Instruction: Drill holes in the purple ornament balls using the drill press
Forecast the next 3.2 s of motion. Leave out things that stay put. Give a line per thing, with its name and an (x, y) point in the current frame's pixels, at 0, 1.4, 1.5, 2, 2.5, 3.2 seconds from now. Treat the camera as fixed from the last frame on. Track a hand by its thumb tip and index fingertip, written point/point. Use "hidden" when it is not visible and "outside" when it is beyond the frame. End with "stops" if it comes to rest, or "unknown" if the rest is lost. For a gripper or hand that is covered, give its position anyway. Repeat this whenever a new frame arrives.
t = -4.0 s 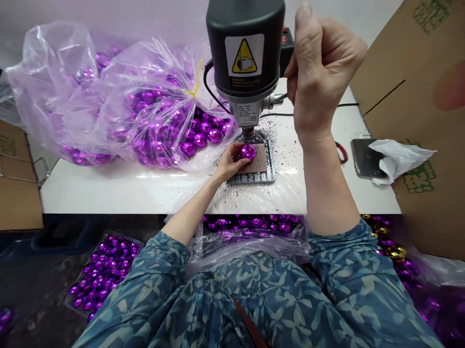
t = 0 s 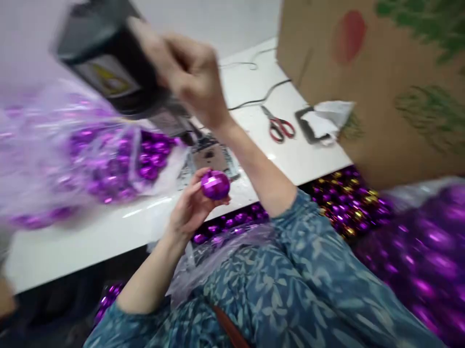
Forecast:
purple ornament ball: (216, 186) (191, 169) (193, 171) (196, 156) (202, 156) (208, 156)
left hand: (203, 183)/(209, 174) (183, 164)/(190, 164) (184, 165)/(191, 163) (197, 156)/(192, 152) (207, 160)/(197, 150) (216, 161)/(204, 149)

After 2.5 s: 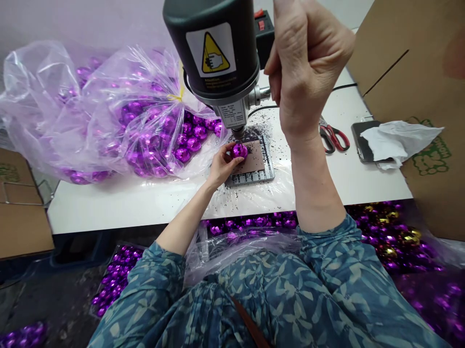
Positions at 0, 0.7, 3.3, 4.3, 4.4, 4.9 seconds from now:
drill press feed lever: (272, 91) (269, 89) (274, 73) hidden hidden (269, 77)
purple ornament ball: hidden hidden (190, 141) (228, 151) (232, 150) (240, 150)
left hand: (244, 157)/(236, 145) (253, 160)/(243, 145) (204, 145)/(199, 140) (223, 145)/(227, 142) (226, 144)/(229, 142) (244, 153)/(239, 142)
right hand: outside/(274, 72) outside/(277, 75) outside/(279, 11) unknown

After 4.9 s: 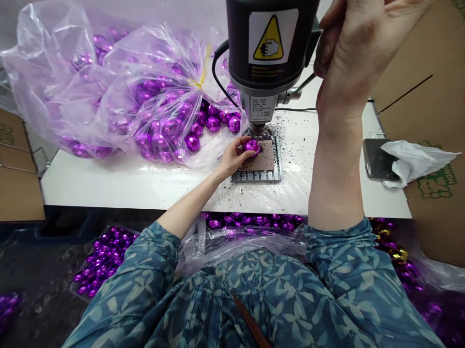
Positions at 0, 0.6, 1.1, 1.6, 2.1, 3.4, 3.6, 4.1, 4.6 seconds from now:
drill press feed lever: (311, 78) (308, 85) (304, 96) (304, 89) (302, 89) (303, 108) (301, 106) (309, 78) (309, 78)
purple ornament ball: (252, 148) (257, 150) (257, 150) (257, 151) (258, 150) (257, 151) (258, 151) (249, 161) hidden
left hand: (256, 151)/(252, 139) (261, 158)/(255, 141) (261, 159)/(255, 141) (261, 160)/(255, 143) (261, 160)/(255, 143) (263, 159)/(253, 145) (263, 159)/(254, 145) (255, 172)/(252, 158) (224, 234)/(236, 235)
right hand: outside/(343, 18) outside/(319, 49) (350, 48)/(306, 98) outside/(327, 57) outside/(313, 60) (316, 115)/(307, 144) (321, 99)/(311, 137) outside/(342, 17) outside/(340, 29)

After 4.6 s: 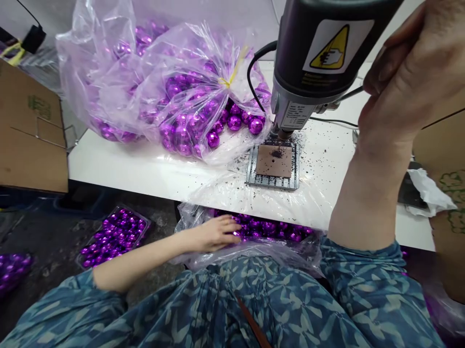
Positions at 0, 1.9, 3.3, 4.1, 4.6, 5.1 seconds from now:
drill press feed lever: (356, 92) (362, 98) (343, 119) (348, 109) (351, 102) (351, 103)
purple ornament ball: (235, 123) (275, 157) (276, 156) hidden hidden hidden
purple ornament ball: (256, 126) (256, 126) (256, 126) (256, 126) (254, 125) (250, 144)
left hand: (232, 235)/(244, 238) (281, 167)/(273, 149) (281, 167)/(273, 149) (242, 215)/(246, 211) (257, 132)/(258, 122) (251, 142)/(250, 130)
right hand: outside/(402, 46) outside/(388, 58) (371, 114)/(340, 148) unknown

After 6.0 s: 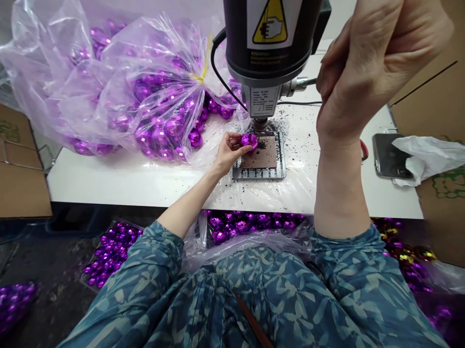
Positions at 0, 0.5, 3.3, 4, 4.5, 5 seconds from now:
drill press feed lever: (313, 81) (313, 82) (310, 71) (316, 78) stops
purple ornament ball: (249, 142) (257, 147) hidden hidden hidden hidden
purple ornament ball: (227, 112) (227, 112) (221, 114) (246, 147) (254, 146) (259, 147)
left hand: (252, 146)/(239, 138) (262, 155)/(254, 140) (222, 107)/(223, 107) (246, 146)/(245, 142) (258, 153)/(252, 139) (264, 155)/(256, 139)

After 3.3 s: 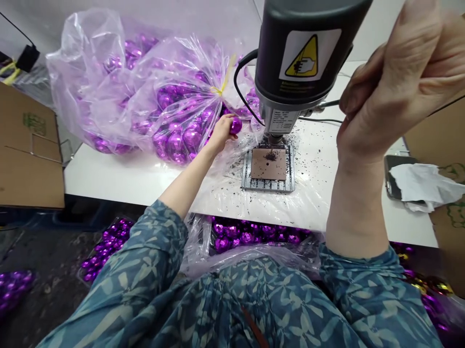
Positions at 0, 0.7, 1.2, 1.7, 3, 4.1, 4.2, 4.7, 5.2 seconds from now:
drill press feed lever: (334, 103) (339, 109) (342, 110) (340, 113) (330, 121) (330, 107) (331, 107) (334, 108) (337, 111)
purple ornament ball: (235, 126) (258, 159) (265, 158) (269, 159) (270, 159) hidden hidden hidden hidden
purple ornament ball: (214, 151) (214, 151) (214, 151) (214, 151) (214, 151) hidden hidden (239, 154) (263, 159)
left hand: (236, 118)/(237, 119) (258, 157)/(256, 153) (268, 164)/(262, 150) (273, 168)/(266, 151) (274, 167)/(267, 152) (217, 151)/(222, 147) (216, 151)/(220, 145) (227, 142)/(241, 144) (263, 159)/(258, 149)
right hand: outside/(342, 80) (434, 19)/(353, 73) (430, 23)/(349, 85) (422, 33)/(343, 102) (361, 116)/(332, 149) (423, 15)/(363, 81) (407, 27)/(355, 69) (426, 21)/(355, 76) (427, 35)/(352, 82)

